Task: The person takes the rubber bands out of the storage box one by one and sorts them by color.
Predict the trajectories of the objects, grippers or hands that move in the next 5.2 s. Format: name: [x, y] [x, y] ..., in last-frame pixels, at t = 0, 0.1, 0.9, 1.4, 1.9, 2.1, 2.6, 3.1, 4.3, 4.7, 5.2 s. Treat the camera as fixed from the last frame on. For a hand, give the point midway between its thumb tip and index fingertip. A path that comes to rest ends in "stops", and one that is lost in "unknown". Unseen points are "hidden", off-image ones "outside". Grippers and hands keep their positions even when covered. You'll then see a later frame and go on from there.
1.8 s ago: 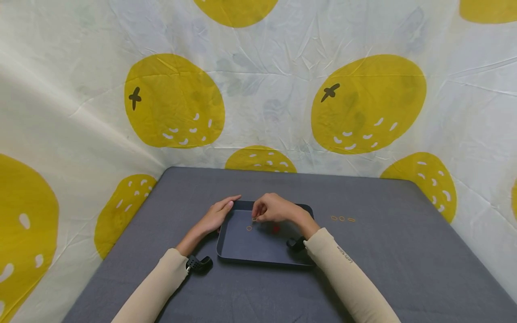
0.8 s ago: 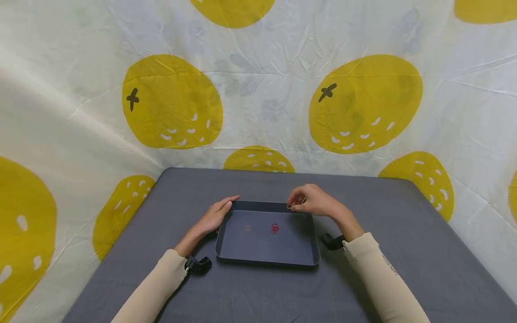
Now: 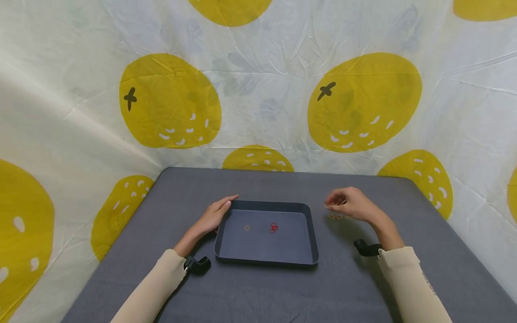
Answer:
yellow rubber band: [326, 206] [331, 209] [357, 217] stops
right hand: [334, 209] [339, 210] [364, 217] [365, 220] [364, 220] [364, 220] [364, 221] [364, 221] [357, 214] [353, 210] [337, 205]

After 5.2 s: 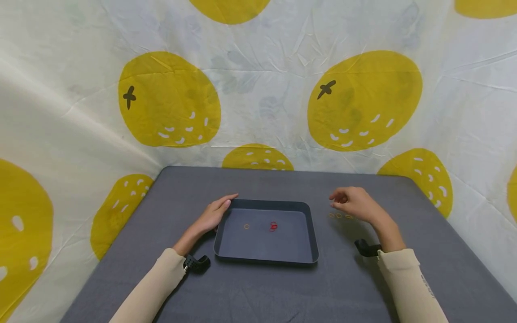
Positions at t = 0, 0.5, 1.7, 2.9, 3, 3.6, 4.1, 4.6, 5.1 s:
yellow rubber band: [246, 226] [246, 226] [246, 226] [246, 226] [246, 226] [247, 227] [246, 227] [248, 224] [257, 217]
right hand: [337, 204] [308, 200] [258, 219] [251, 229] [251, 229] [251, 229] [251, 227] [252, 225] [263, 215]

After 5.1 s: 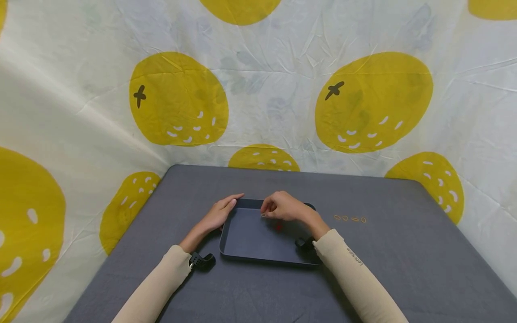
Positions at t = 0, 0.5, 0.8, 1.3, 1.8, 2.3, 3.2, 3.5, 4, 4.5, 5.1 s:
yellow rubber band: [263, 217] [282, 210] [294, 207] [317, 209] [343, 209] [363, 212] [370, 220] stops
right hand: [269, 215] [287, 210] [300, 208] [323, 210] [349, 210] [369, 212] [376, 221] stops

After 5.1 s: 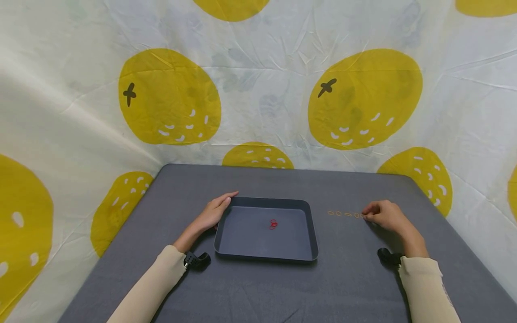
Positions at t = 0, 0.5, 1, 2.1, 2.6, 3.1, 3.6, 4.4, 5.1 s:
right hand: [370, 218] [367, 213] [355, 209] [303, 200] [280, 209] [279, 218] stops

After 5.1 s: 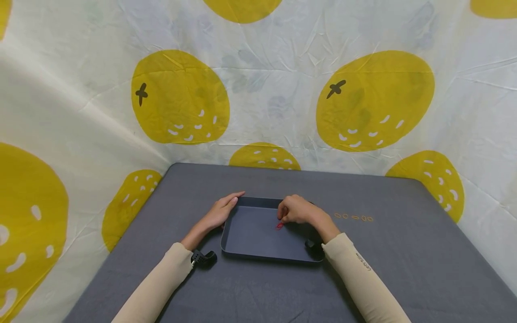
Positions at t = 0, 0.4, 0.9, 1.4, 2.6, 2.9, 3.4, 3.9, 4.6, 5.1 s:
red rubber band: [280, 222] [280, 222] [282, 217] [286, 212] [338, 216] [338, 221] stops
right hand: [286, 222] [287, 222] [286, 219] [290, 212] [344, 217] [345, 224] [344, 225] [343, 224] [342, 220] [339, 213]

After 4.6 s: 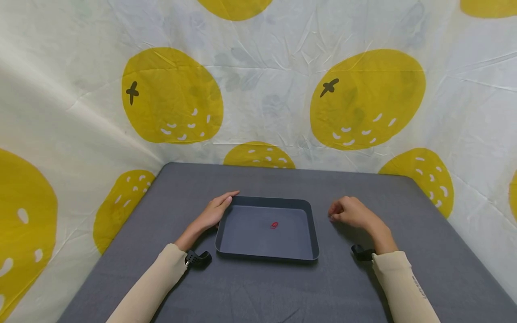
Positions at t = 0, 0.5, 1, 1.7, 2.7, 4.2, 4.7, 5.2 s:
red rubber band: [275, 224] [275, 224] [275, 224] [275, 224] [275, 224] [304, 204] [331, 210] [340, 218]
right hand: [337, 218] [334, 211] [311, 205] [281, 215] [282, 224] [310, 206] [339, 212] [348, 220]

